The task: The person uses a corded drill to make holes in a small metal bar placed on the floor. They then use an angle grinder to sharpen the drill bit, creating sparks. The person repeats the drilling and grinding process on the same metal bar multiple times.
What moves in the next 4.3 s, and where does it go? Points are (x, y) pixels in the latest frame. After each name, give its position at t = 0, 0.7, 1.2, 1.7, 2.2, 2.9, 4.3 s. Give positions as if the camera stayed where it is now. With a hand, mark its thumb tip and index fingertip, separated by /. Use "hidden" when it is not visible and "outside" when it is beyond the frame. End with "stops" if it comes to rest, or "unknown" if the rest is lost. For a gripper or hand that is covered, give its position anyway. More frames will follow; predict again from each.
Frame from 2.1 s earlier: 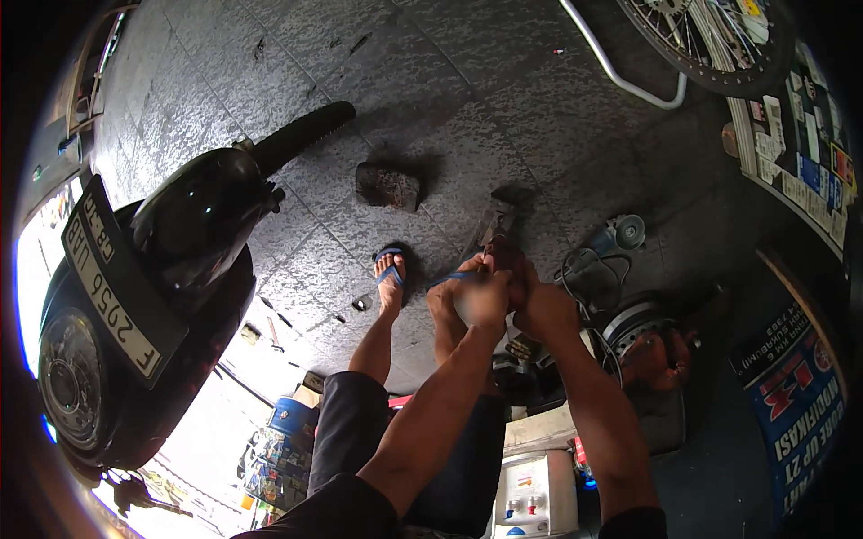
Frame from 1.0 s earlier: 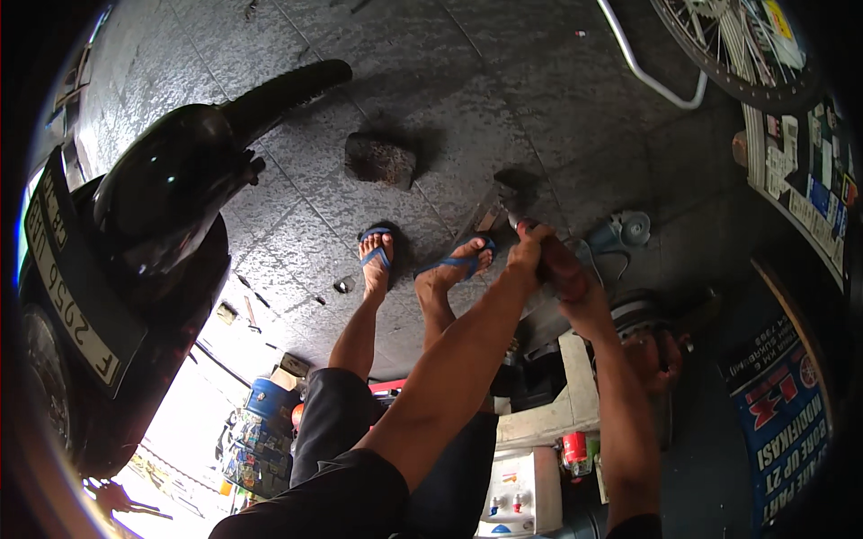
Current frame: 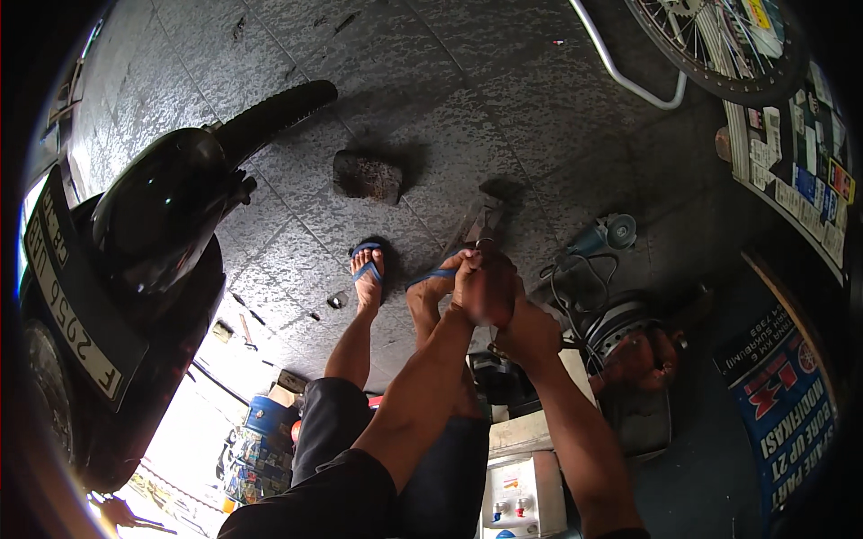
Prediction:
red corded drill: (495, 283) (504, 279) (510, 273) (532, 276) (509, 275) (516, 280) (515, 287)
left hand: (475, 254)/(483, 248) (482, 249)/(498, 248) (484, 245)/(504, 240) (519, 245)/(528, 250) (486, 248)/(504, 245) (509, 249)/(518, 253) (514, 251)/(515, 256)
right hand: (504, 331)/(519, 274) (511, 319)/(524, 272) (534, 310)/(534, 257) (540, 312)/(546, 268) (523, 317)/(528, 265) (526, 325)/(535, 277) (512, 326)/(529, 284)

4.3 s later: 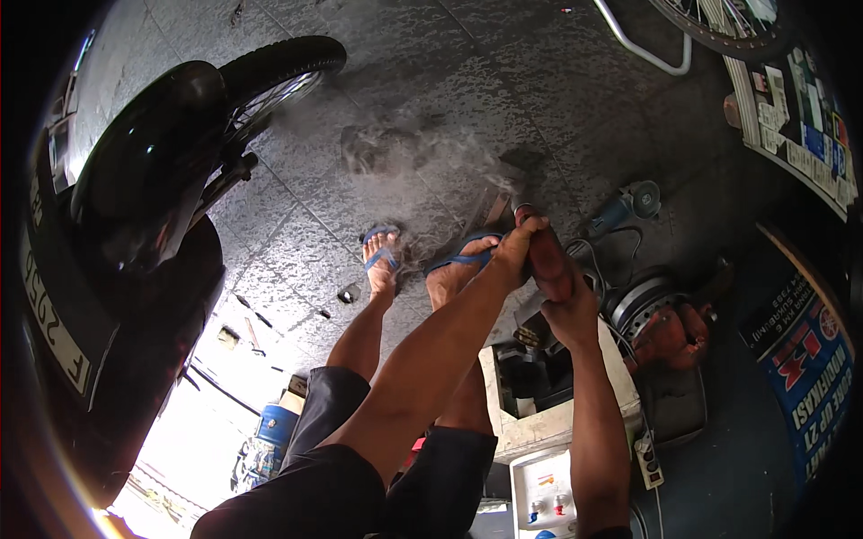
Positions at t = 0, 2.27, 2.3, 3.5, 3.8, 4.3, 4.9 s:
red corded drill: (546, 257) (551, 248) (551, 246) (532, 205) (547, 184) (553, 216) (539, 190)
left hand: (542, 218)/(541, 227) (485, 232)/(486, 246) (481, 232)/(482, 245) (513, 158)/(532, 178) (519, 145)/(539, 163) (547, 172)/(539, 188) (500, 157)/(527, 160)
right hand: (547, 300)/(561, 252) (560, 299)/(570, 256) (560, 294)/(569, 252) (542, 255)/(559, 196) (568, 228)/(566, 180) (548, 271)/(557, 239) (568, 234)/(561, 177)

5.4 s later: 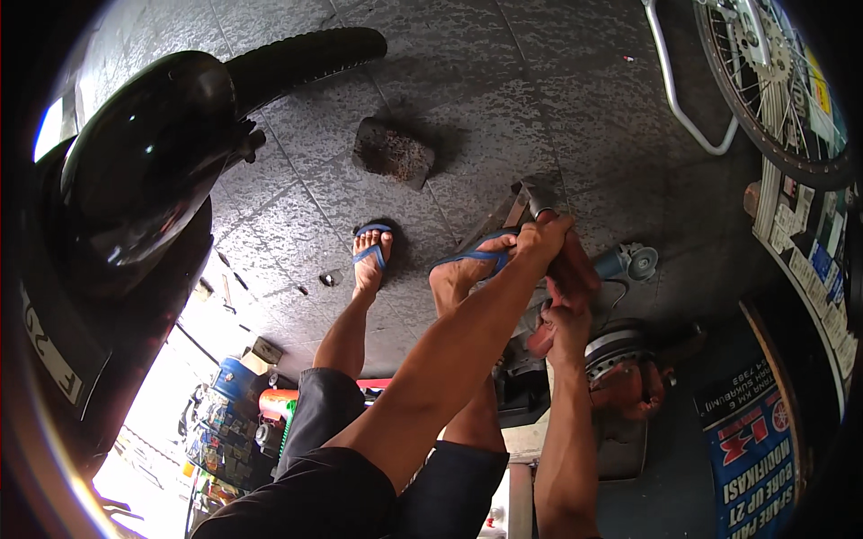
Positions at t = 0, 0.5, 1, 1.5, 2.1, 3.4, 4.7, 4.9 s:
red corded drill: (569, 264) (559, 256) (530, 336) (504, 319) (499, 297) (491, 310) stops
rusty flat metal bar with holes: (516, 210) (516, 210) (516, 210) (516, 210) (516, 210) (332, 304) (226, 322) (234, 282)
left hand: (573, 220)/(545, 229) (549, 199)/(559, 217) (550, 291)/(550, 290) (417, 345)/(415, 336) (408, 374)/(407, 358) (273, 441)/(280, 422) (185, 344)/(180, 339) (194, 317)/(190, 316)
right hand: (546, 310)/(557, 286) (555, 304)/(567, 260) (573, 352)/(555, 326) (484, 325)/(526, 319) (492, 273)/(523, 285) (272, 457)/(277, 446) (211, 371)/(213, 374) (223, 335)/(228, 333)

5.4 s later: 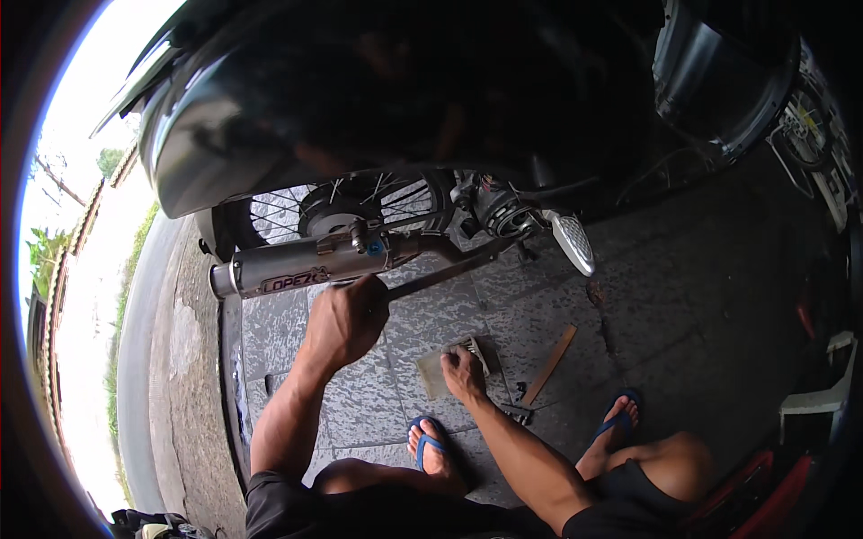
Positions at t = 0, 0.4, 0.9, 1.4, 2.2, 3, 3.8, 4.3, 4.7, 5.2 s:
rusty flat metal bar with holes: (445, 272) (404, 198) (405, 182) (390, 173) (384, 174) hidden hidden hidden (424, 190) (536, 262)
small metal bolt: (449, 356) (429, 369) (443, 366) (441, 360) (450, 364) (455, 369) (445, 369) (459, 385) (469, 386) (476, 388)
left hand: (384, 299)/(377, 295) (367, 217)/(361, 216) (354, 202)/(369, 194) (362, 196)/(367, 193) (341, 192)/(350, 184) (352, 199)/(342, 194) (344, 183)/(331, 172) (342, 188)/(343, 178) (376, 216)/(386, 215) (499, 301)/(501, 290)
right hand: (445, 353)/(448, 356) (422, 366)/(426, 369) (433, 368)/(436, 367) (433, 378)/(437, 374) (446, 379)/(451, 379) (449, 385)/(457, 384) (448, 387)/(457, 382) (455, 389)/(462, 385) (464, 389)/(471, 388) (473, 388)/(478, 387)

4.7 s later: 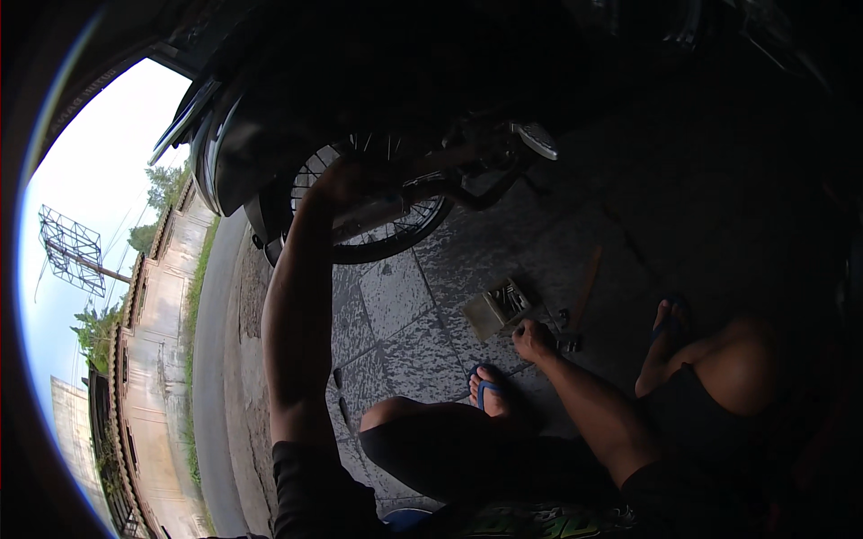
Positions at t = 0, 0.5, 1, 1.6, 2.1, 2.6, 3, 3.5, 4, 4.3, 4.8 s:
rusty flat metal bar with holes: (431, 164) (547, 198) (587, 225) (635, 183) (746, 126) (804, 112) (791, 126) (786, 150) stops
small metal bolt: (516, 330) (524, 332) (518, 336) (522, 329) (639, 299) hidden hidden hidden hidden hidden hidden
left hand: (385, 177)/(395, 177) (495, 212)/(500, 209) (539, 235)/(545, 230) (590, 195)/(593, 199) (734, 104)/(732, 122) (793, 81)/(788, 94) (784, 97)/(779, 100) (782, 123)/(782, 126) (785, 125)/(789, 122) stops
right hand: (511, 333)/(519, 332) (521, 331)/(526, 331) (513, 335)/(519, 338) (520, 331)/(525, 331) (636, 286)/(627, 294) unknown

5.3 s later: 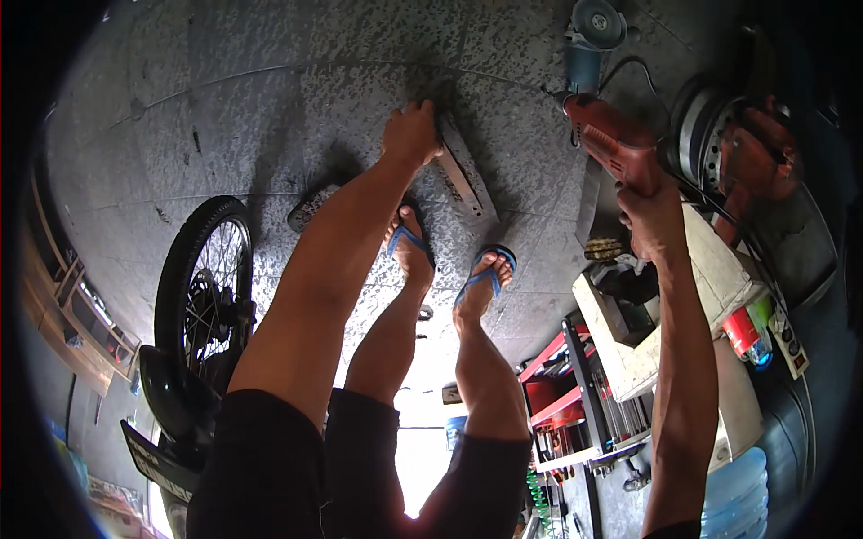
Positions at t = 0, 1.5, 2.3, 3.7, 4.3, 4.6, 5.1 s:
red corded drill: (615, 141) (473, 258) (473, 249) (470, 252) (476, 247) (475, 244) (469, 244)
rusty flat metal bar with holes: (457, 175) (439, 150) stops
left hand: (436, 150)/(426, 113) (445, 189)/(469, 183) (448, 181)/(468, 181) (447, 174)/(472, 181) stops
right hand: (622, 195)/(622, 168) (482, 320)/(509, 251) (485, 310)/(510, 236) (480, 317)/(509, 241) (483, 313)/(514, 238) (481, 311)/(512, 237) (475, 310)/(508, 235)

